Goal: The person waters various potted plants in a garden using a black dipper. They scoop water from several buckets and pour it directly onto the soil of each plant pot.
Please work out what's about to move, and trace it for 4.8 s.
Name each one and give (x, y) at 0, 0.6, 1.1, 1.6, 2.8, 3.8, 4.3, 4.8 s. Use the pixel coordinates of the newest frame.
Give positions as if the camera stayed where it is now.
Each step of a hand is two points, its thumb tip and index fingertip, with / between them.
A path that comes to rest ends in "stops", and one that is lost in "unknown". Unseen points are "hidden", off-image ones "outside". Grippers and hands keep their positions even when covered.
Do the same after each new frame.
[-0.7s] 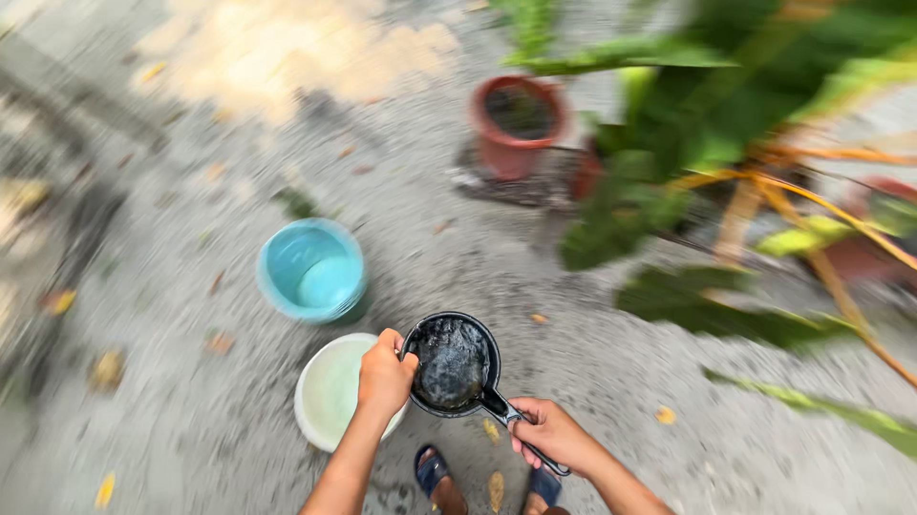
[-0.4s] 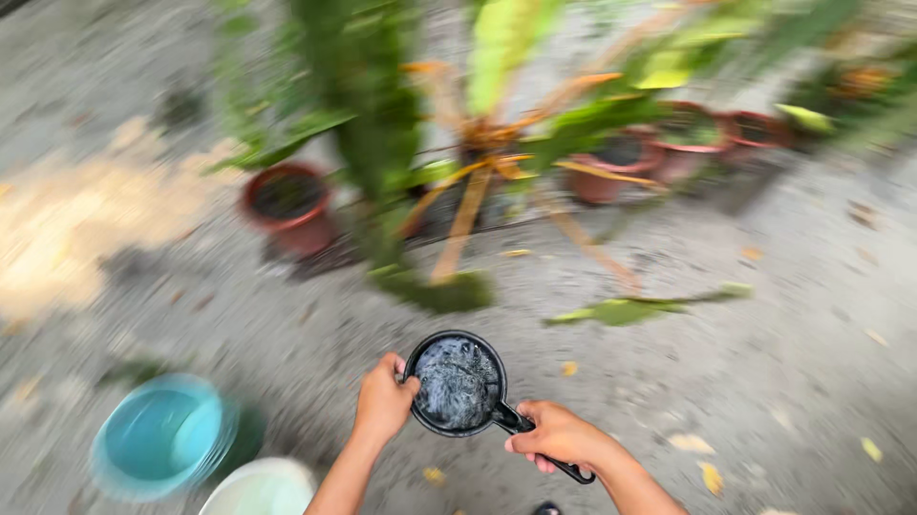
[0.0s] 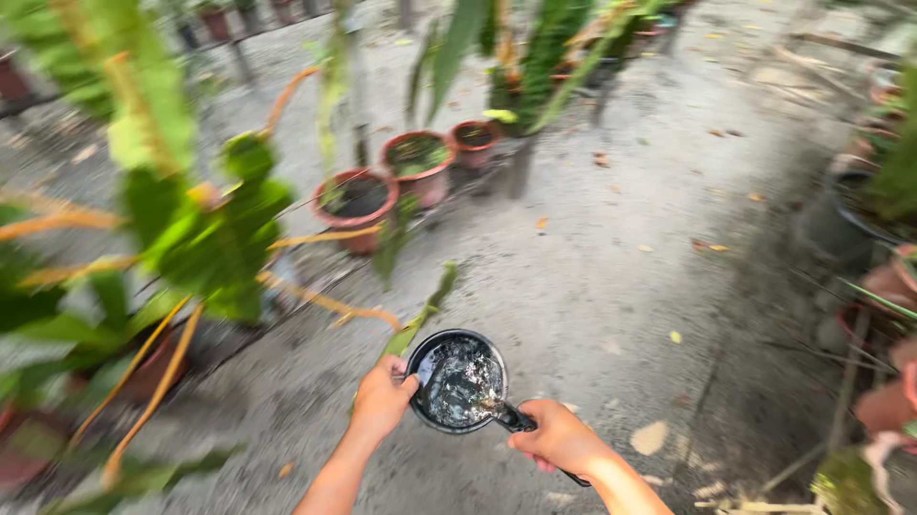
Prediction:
black plastic dipper: (457, 382) (620, 224) (676, 160) (711, 89) outside outside outside outside
left hand: (416, 378)/(405, 374) (584, 205)/(584, 201) (646, 146)/(642, 145) (683, 83)/(679, 80) outside outside outside outside
right hand: (509, 441)/(515, 438) (647, 272)/(650, 276) (699, 193)/(700, 197) (738, 111)/(737, 114) outside outside outside outside

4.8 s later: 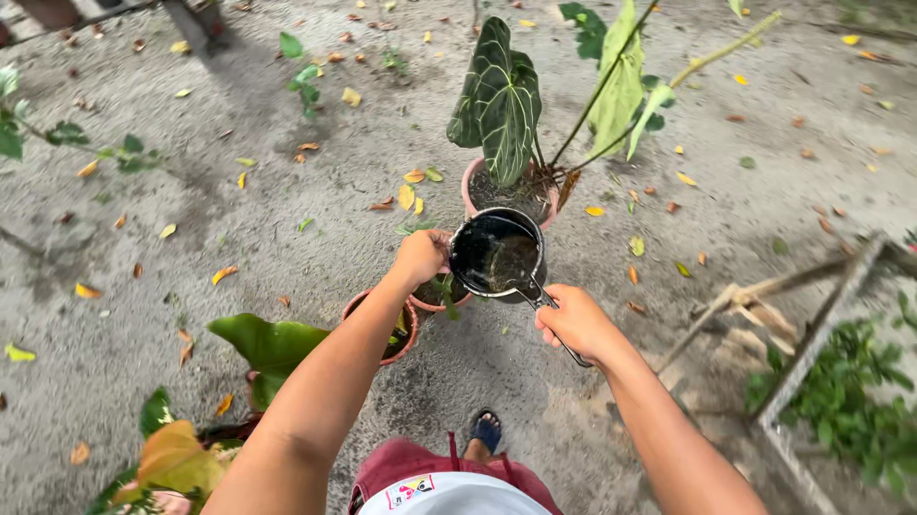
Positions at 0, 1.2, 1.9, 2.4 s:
black plastic dipper: (497, 255) (508, 195) (503, 196) (520, 222)
left hand: (443, 249)/(453, 250) (458, 211)/(463, 213) (452, 219)/(456, 216) (464, 227)/(472, 226)
right hand: (540, 316)/(540, 320) (550, 240)/(543, 235) (549, 236)/(544, 233) (568, 264)/(564, 263)

